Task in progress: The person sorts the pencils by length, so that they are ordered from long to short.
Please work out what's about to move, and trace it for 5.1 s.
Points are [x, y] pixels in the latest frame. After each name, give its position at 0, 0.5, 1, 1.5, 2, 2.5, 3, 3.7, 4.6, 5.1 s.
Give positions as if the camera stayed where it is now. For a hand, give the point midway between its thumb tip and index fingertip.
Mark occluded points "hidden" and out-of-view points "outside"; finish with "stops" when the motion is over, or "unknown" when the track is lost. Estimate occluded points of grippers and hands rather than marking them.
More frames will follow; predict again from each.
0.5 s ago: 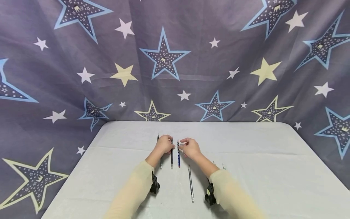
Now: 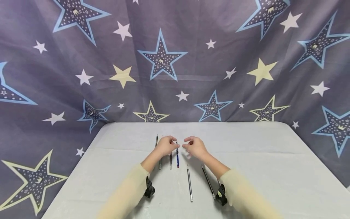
black and silver striped pencil: [190, 184] [190, 184] [190, 184] [190, 184] [189, 183] [185, 182] [183, 181] [184, 178] [189, 177] [189, 178]
left hand: [174, 142] [179, 149] [183, 160] [185, 170] [186, 172] [186, 173] [184, 171] [183, 167] [186, 165] [186, 166]
right hand: [180, 143] [188, 149] [196, 159] [199, 169] [199, 171] [198, 173] [200, 173] [199, 168] stops

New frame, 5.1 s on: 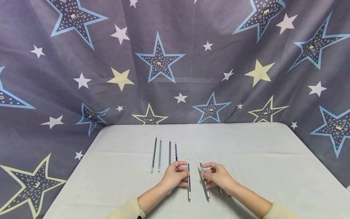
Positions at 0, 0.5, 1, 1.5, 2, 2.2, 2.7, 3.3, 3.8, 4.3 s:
black and silver striped pencil: [189, 180] [190, 178] [189, 172] [187, 164] [184, 158] stops
short black pencil: [205, 179] [206, 179] [206, 178] [206, 178] [205, 178] [205, 178] [204, 178] [205, 176] [206, 174] [205, 168]
left hand: [185, 168] [186, 166] [186, 160] [183, 153] [180, 147] [181, 147] [181, 146] [182, 147] stops
right hand: [198, 170] [199, 170] [199, 169] [199, 168] [198, 169] [198, 169] [198, 168] [199, 167] [199, 164] [199, 159]

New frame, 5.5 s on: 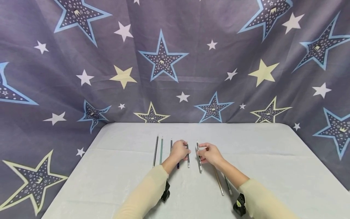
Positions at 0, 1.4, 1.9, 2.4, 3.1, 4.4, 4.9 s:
yellow pencil: [218, 179] [218, 179] [218, 179] [218, 179] [218, 179] [218, 179] [227, 185]
short green pencil: [227, 184] [227, 184] [227, 184] [227, 184] [227, 184] [227, 184] [237, 187]
left hand: [185, 147] [185, 147] [185, 147] [185, 147] [186, 147] [209, 168] [212, 170]
right hand: [194, 149] [192, 147] [191, 148] [191, 149] [193, 147] [218, 166] [220, 171]

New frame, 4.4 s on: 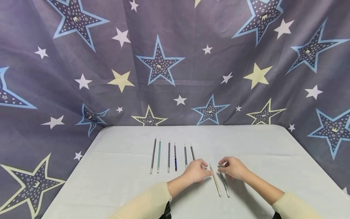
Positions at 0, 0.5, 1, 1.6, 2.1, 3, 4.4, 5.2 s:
yellow pencil: [215, 181] [216, 181] [215, 181] [211, 180] [212, 179] [205, 176] [207, 169] [204, 158]
short green pencil: [224, 182] [224, 182] [226, 181] [228, 180] [228, 177] [222, 172] stops
left hand: [206, 169] [209, 171] [210, 171] [209, 169] [211, 169] [201, 165] [203, 159] [200, 150]

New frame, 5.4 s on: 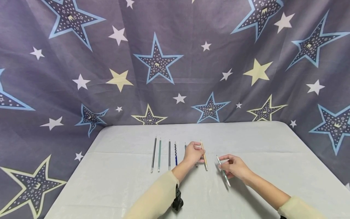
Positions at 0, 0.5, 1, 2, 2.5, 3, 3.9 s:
short green pencil: [224, 171] [224, 173] [225, 173] [225, 173] [225, 169] [224, 163] [224, 157]
right hand: [215, 163] [215, 164] [215, 164] [216, 164] [217, 160] [216, 155] [217, 149]

